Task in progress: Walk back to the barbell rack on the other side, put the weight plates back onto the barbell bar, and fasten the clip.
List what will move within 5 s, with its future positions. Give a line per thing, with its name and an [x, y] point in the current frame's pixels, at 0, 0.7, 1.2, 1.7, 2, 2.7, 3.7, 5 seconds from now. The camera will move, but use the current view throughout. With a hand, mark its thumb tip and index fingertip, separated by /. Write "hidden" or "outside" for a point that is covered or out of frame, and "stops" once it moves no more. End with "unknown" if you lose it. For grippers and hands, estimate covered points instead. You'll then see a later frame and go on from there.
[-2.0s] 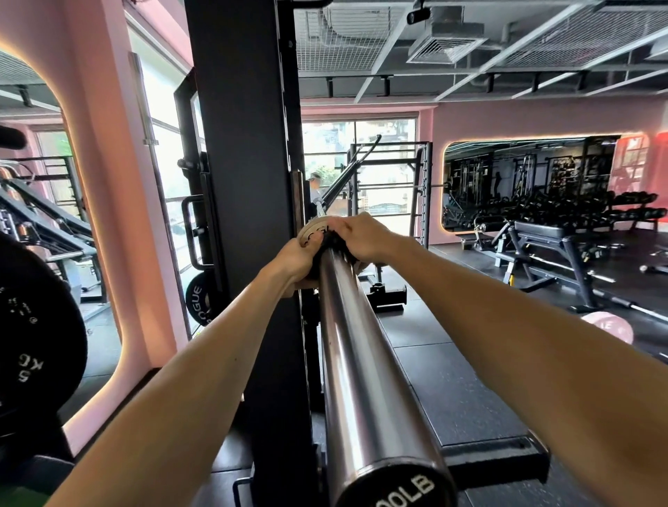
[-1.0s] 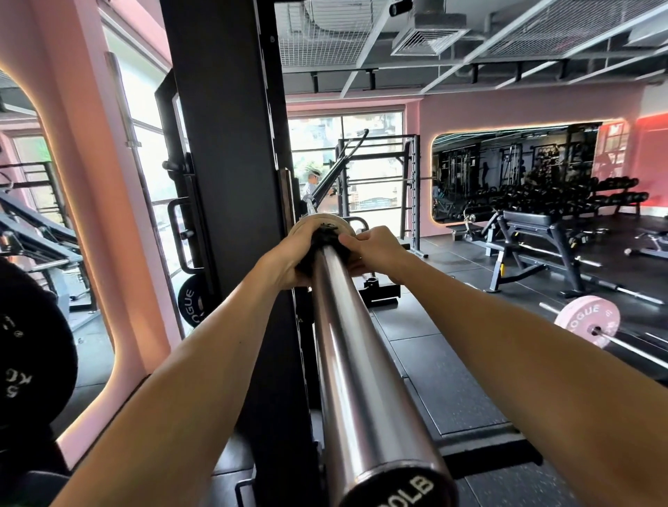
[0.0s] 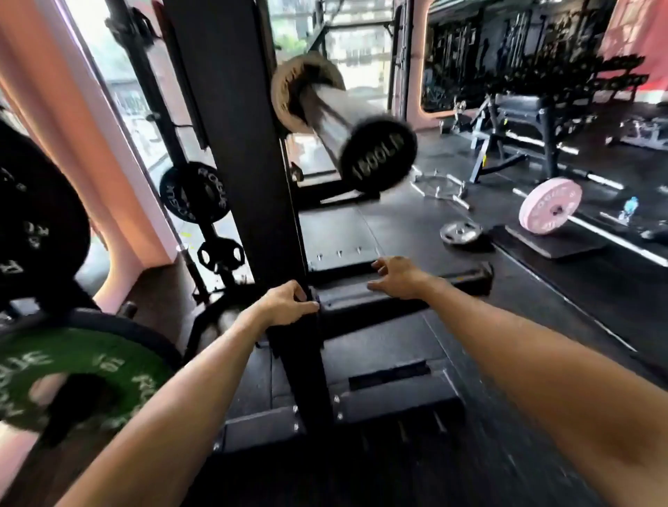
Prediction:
left hand: [319, 304]/[304, 302] outside outside [544, 435]/[523, 429] [559, 384]/[540, 383] [538, 279]/[536, 285] [463, 193]/[460, 197] [398, 152]/[397, 155]
right hand: [366, 286]/[373, 268] outside outside [645, 485]/[656, 495] [646, 410]/[656, 423] [592, 281]/[594, 287] [496, 188]/[496, 192] [417, 148]/[418, 151]

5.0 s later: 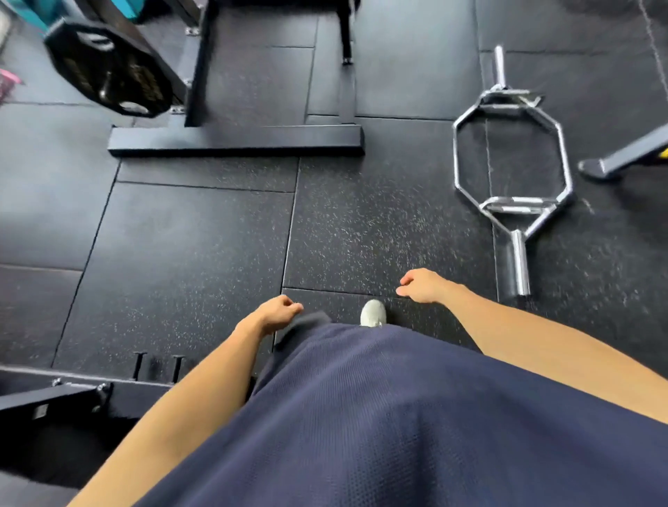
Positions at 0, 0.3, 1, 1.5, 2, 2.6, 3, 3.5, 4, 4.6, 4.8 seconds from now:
left hand: [303, 304]/[295, 314] [276, 267]/[273, 277] [143, 168]/[147, 182] [32, 129]/[41, 143] outside outside outside outside outside unknown
right hand: [396, 289]/[402, 283] [345, 217]/[350, 213] [185, 111]/[191, 113] [69, 76]/[78, 79] outside/[7, 76] outside outside outside outside outside unknown

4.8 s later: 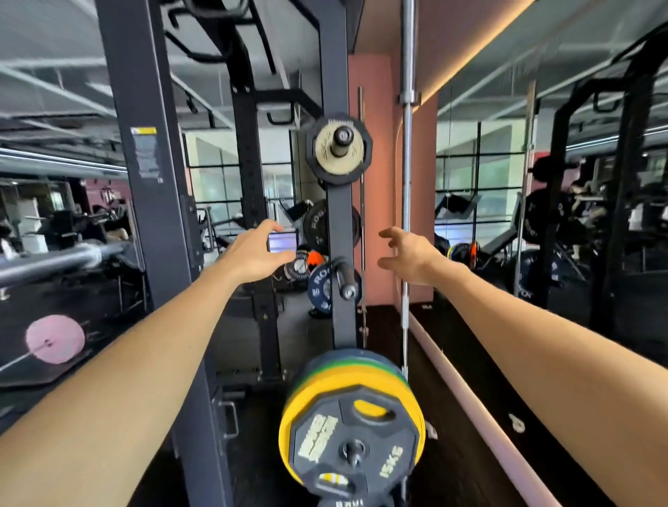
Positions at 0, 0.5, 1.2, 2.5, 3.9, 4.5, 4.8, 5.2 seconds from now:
small cream Rogue weight plate: [339, 147] [339, 147] [339, 147] [344, 144] outside outside outside outside
left hand: [295, 251]/[282, 229] [306, 147]/[290, 123] [315, 151]/[303, 144] [319, 143]/[318, 144] outside outside outside outside
right hand: [381, 260]/[379, 234] [394, 159]/[396, 129] [381, 157]/[384, 149] [368, 140]/[372, 141] outside outside outside outside

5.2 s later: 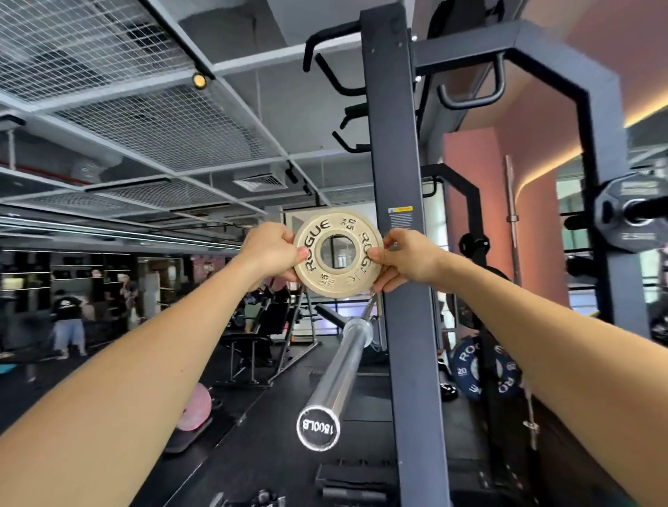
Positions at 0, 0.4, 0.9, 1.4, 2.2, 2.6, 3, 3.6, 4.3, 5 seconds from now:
small cream Rogue weight plate: [338, 253] [323, 308] [322, 410] [330, 410] [351, 352] [357, 338] stops
left hand: [305, 250]/[301, 253] [285, 306]/[279, 306] [280, 405]/[274, 401] [296, 406]/[290, 394] [329, 356]/[329, 343] [338, 340]/[338, 331] [341, 336]/[342, 328] [330, 355]/[320, 346] [236, 411]/[228, 393] [122, 438]/[124, 420]
right hand: [369, 251]/[378, 251] [357, 308]/[369, 311] [358, 417]/[372, 416] [368, 419]/[380, 416] [376, 357]/[381, 358] [377, 344]/[383, 346] [377, 336]/[381, 338] [387, 358]/[398, 343] [295, 440]/[314, 409] [188, 446]/[218, 413]

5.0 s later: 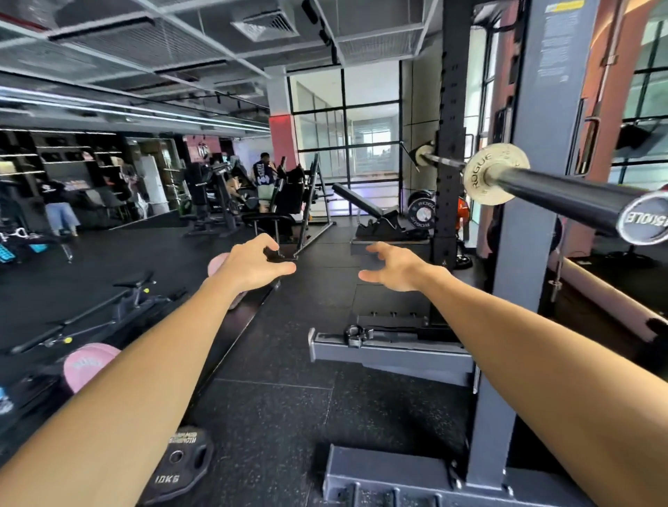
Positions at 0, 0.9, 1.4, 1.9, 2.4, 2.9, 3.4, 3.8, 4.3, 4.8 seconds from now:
black barbell collar clip: [355, 336] [355, 336] [358, 337] [352, 314] [359, 285] [412, 265] [466, 265] [613, 256] outside [605, 211]
left hand: [297, 265]/[281, 252] [349, 323]/[344, 317] [350, 336]/[350, 335] [338, 309]/[343, 311] [337, 267]/[346, 276] [408, 231]/[411, 254] [480, 214]/[465, 257] [639, 195]/[652, 250] outside/[641, 197] [647, 157]/[583, 182]
right hand: [359, 274]/[368, 248] [370, 321]/[370, 315] [372, 329]/[369, 326] [363, 302]/[365, 309] [384, 270]/[381, 282] [445, 236]/[438, 260] [526, 221]/[504, 263] outside/[664, 247] outside [665, 171]/[641, 211]

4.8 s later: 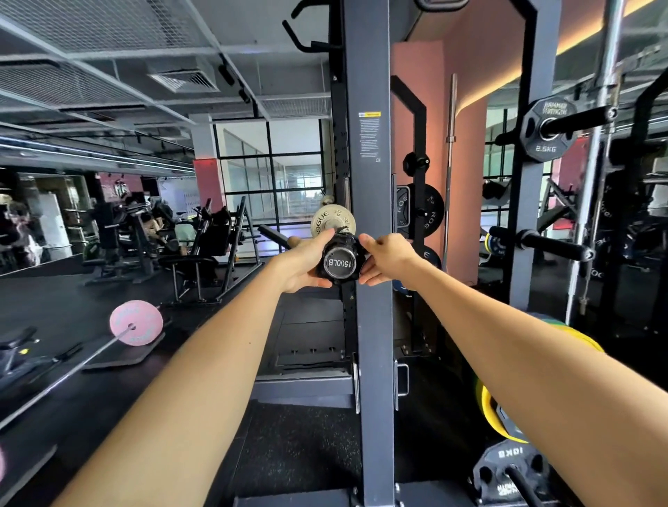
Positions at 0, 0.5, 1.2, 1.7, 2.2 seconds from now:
black barbell collar clip: [341, 258] [341, 233] [336, 226] [334, 222] [332, 221]
left hand: [337, 229]/[324, 241] [334, 218]/[314, 230] [333, 211]/[318, 220] [332, 211]/[325, 223] [326, 198]/[341, 228]
right hand: [358, 235]/[363, 258] [351, 225]/[356, 240] [346, 218]/[351, 231] [337, 204]/[340, 215] [339, 203]/[341, 216]

